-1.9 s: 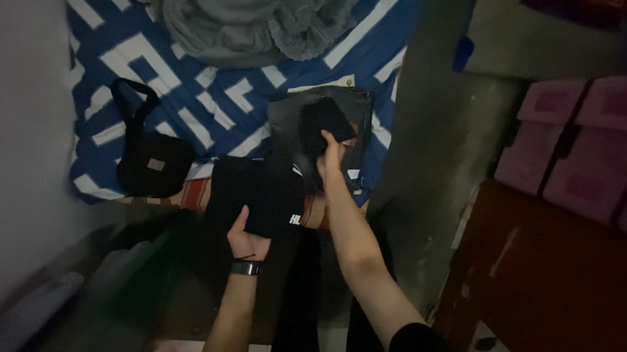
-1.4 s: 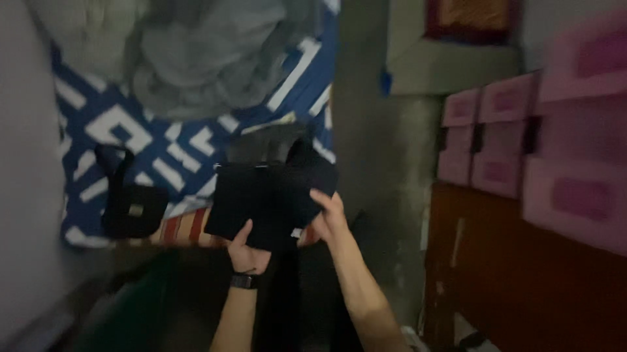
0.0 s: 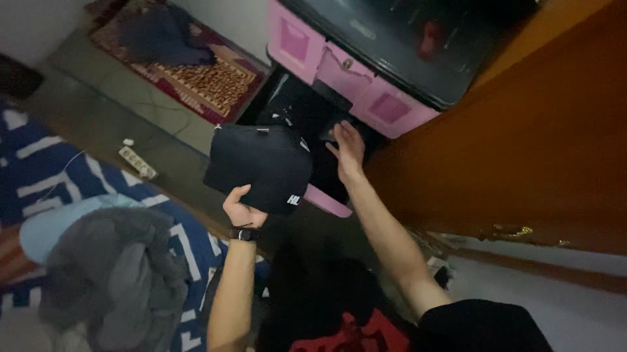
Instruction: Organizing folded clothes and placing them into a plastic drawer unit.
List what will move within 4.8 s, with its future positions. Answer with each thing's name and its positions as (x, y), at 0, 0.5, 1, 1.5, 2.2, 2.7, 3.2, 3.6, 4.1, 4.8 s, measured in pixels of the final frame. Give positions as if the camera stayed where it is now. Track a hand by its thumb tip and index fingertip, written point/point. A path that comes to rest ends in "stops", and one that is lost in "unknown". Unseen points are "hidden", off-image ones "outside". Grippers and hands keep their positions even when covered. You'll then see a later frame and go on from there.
black folded shirt with white HL lettering: (260, 166) (296, 147) (344, 132) (335, 127) (277, 185) (253, 147) (330, 63) (331, 71) (320, 74) (316, 54)
pink-fronted plastic drawer with metal lock: (345, 76) (337, 62) (330, 52) (319, 46) (282, 90) (295, 77) stops
left hand: (247, 187)/(252, 169) (283, 139)/(282, 144) (340, 123)/(340, 121) (328, 122)/(332, 114) (248, 171)/(260, 150) (222, 161)/(229, 158) (292, 38)/(301, 24) (307, 69)/(275, 88) (292, 73)/(265, 92) (295, 70)/(296, 25)
right hand: (337, 130)/(343, 123) (383, 105)/(419, 108) (389, 100)/(415, 96) (391, 104)/(403, 100) (340, 176)/(355, 171) (401, 141)/(382, 110) (391, 54)/(367, 51) (355, 52)/(360, 23) (349, 48)/(357, 38) (333, 29)/(333, 12)

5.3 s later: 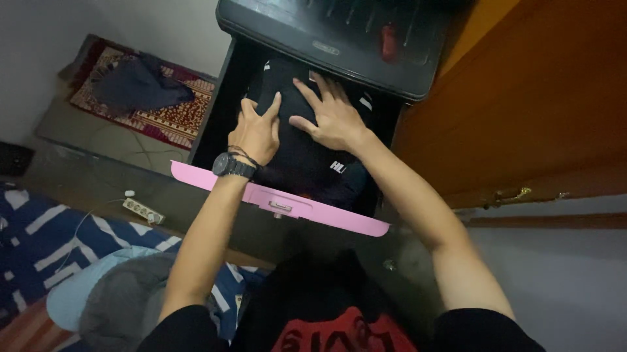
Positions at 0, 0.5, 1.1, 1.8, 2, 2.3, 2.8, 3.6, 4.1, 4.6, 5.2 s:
pink-fronted plastic drawer with metal lock: (289, 176) (289, 176) (281, 187) (337, 151) (338, 136) (338, 128) (332, 108) stops
pink-fronted plastic drawer: (337, 258) (337, 258) (337, 258) (337, 258) (337, 258) (337, 258) (337, 258) (291, 158) (312, 132) (335, 138) (335, 138)
left hand: (277, 123)/(281, 95) (303, 209)/(280, 152) (285, 177)/(279, 151) (354, 164)/(321, 122) (350, 147)/(328, 109) (352, 128)/(333, 102) (313, 188)/(280, 163) (306, 205)/(279, 180) (336, 156)/(319, 115) (304, 238)/(282, 222) (288, 349)/(273, 347)
right hand: (292, 121)/(298, 79) (299, 180)/(303, 134) (299, 242)/(291, 195) (360, 166)/(367, 140) (357, 153)/(356, 130) (365, 142)/(360, 122) (336, 194)/(342, 167) (321, 213)/(310, 203) (341, 162)/(342, 134) (307, 220)/(304, 209) (283, 329)/(281, 322)

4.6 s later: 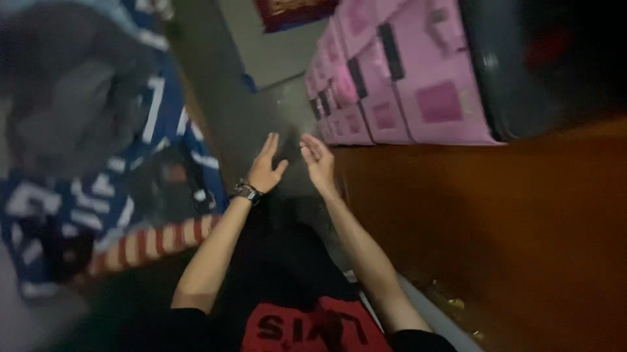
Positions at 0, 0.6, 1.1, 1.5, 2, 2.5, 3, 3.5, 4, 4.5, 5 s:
pink-fronted plastic drawer with bright pink handle: (343, 86) (343, 86) (343, 86) (343, 86) (343, 86) (343, 86) (343, 86) (343, 86) (343, 86) (375, 101) (350, 113)
folded grey jeans with brown leather patch: (165, 184) (165, 184) (165, 184) (165, 184) (177, 190) (192, 214) (154, 220) (155, 222) (228, 184) (288, 143) (254, 154)
left hand: (288, 162)/(278, 132) (198, 243)/(184, 234) (172, 242)/(163, 236) (168, 238)/(160, 235) (163, 242)/(162, 238) (135, 244)/(153, 228) (166, 231)/(161, 219) (132, 246)/(141, 232) (205, 195)/(213, 186) (275, 164)/(276, 153) (244, 173)/(247, 162)
right hand: (304, 147)/(306, 135) (205, 225)/(206, 218) (175, 222)/(178, 209) (170, 213)/(164, 192) (189, 195)/(193, 182) (224, 213)/(220, 203) (178, 250)/(158, 229) (180, 211)/(192, 196) (263, 175)/(273, 161) (348, 115)/(369, 103) (311, 131)/(326, 127)

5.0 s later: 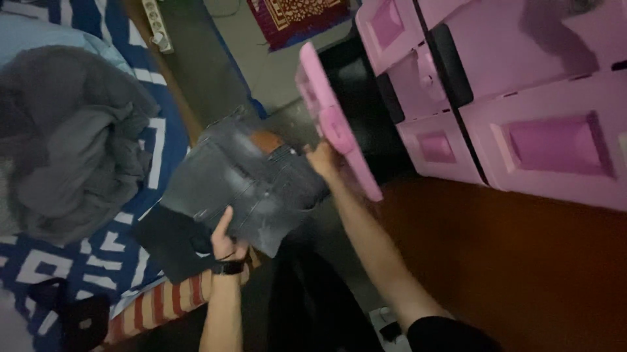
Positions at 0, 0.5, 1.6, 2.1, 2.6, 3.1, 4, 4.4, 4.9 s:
pink-fronted plastic drawer with bright pink handle: (348, 117) (316, 129) (317, 137) stops
folded grey jeans with brown leather patch: (240, 184) (175, 226) (330, 150) (342, 126) (346, 113) (329, 115) stops
folded dark blue-grey jeans: (174, 244) (174, 244) (174, 244) (174, 244) (174, 244) (174, 244) (174, 244) (174, 244) (183, 230)
left hand: (230, 210)/(234, 195) (151, 265)/(160, 252) (309, 144)/(293, 117) (317, 124)/(310, 113) (351, 126)/(341, 86) (306, 150)/(309, 128) (190, 278)/(180, 268) (197, 257)/(175, 261) (186, 255)/(177, 256)
right hand: (306, 145)/(322, 138) (246, 164)/(266, 151) (370, 164)/(357, 168) (371, 143)/(373, 147) (362, 130)/(403, 126) (337, 114)/(342, 102) (210, 256)/(214, 250) (206, 256)/(212, 250) (208, 250)/(219, 249)

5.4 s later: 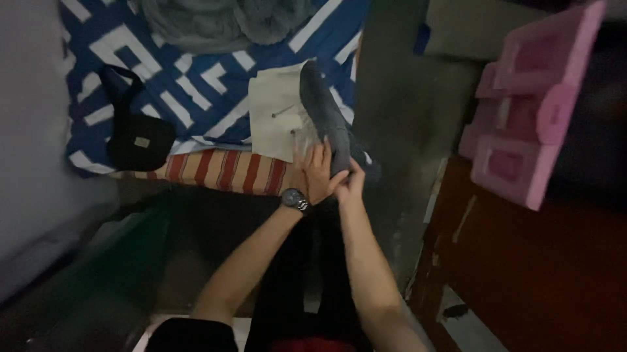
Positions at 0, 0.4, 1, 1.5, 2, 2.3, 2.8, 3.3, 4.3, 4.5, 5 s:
folded dark blue-grey jeans: (333, 122) (409, 159) (459, 222) (525, 196) (584, 102) (621, 102) (626, 107) outside stops
left hand: (345, 174)/(325, 139) (345, 192)/(352, 182) (457, 182)/(455, 177) (577, 183)/(536, 141) outside outside outside outside (543, 156)/(532, 150) (447, 170)/(434, 169) (282, 170)/(279, 165)
right hand: (351, 158)/(340, 152) (440, 188)/(430, 172) (514, 308)/(517, 264) outside/(560, 252) outside/(600, 189) outside/(616, 170) (607, 151)/(580, 178) outside (537, 140)/(528, 129) (451, 160)/(444, 148) (321, 147)/(320, 140)

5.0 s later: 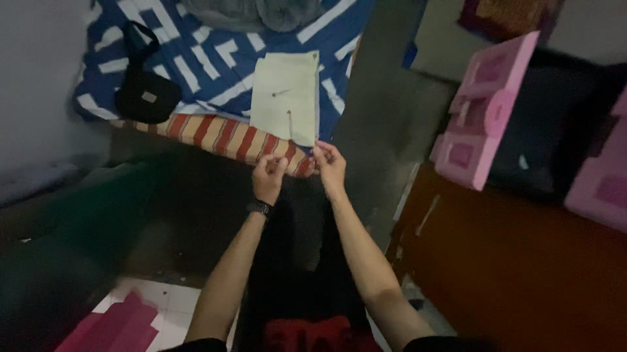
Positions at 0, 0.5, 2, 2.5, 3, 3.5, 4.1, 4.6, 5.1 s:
folded cream trousers: (286, 98) (286, 98) (286, 98) (286, 98) (286, 98) (291, 84) (316, 136) (392, 210) (448, 205)
left hand: (285, 161)/(282, 158) (267, 141)/(265, 140) (258, 135)/(257, 134) (254, 124)/(250, 123) (244, 124)/(241, 121) (260, 142)/(258, 142) (314, 125)/(333, 123) (446, 230)/(462, 217) (466, 239)/(473, 215)
right hand: (316, 148)/(316, 143) (302, 131)/(299, 136) (297, 105)/(291, 102) (311, 129)/(332, 131) (251, 103)/(238, 95) (271, 79)/(276, 79) (329, 201)/(336, 167) (469, 286)/(469, 258) (541, 299)/(526, 268)

